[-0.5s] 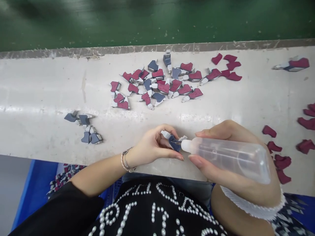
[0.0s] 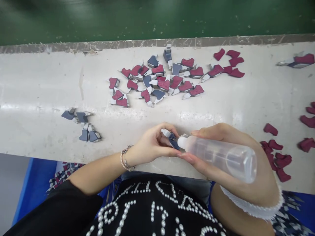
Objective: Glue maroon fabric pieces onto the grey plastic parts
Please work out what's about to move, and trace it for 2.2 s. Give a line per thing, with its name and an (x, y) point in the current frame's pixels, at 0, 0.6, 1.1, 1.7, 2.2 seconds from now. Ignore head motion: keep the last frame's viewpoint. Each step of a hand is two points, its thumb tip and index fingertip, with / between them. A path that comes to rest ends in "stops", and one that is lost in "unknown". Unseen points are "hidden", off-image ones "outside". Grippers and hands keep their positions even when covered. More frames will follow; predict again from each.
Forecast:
translucent glue bottle: (219, 157) (221, 161) (213, 168) (215, 166) (214, 180)
right hand: (183, 155)/(195, 143) (183, 155)/(196, 147) (177, 160)/(198, 162) (178, 160)/(191, 156) (176, 164)/(198, 168)

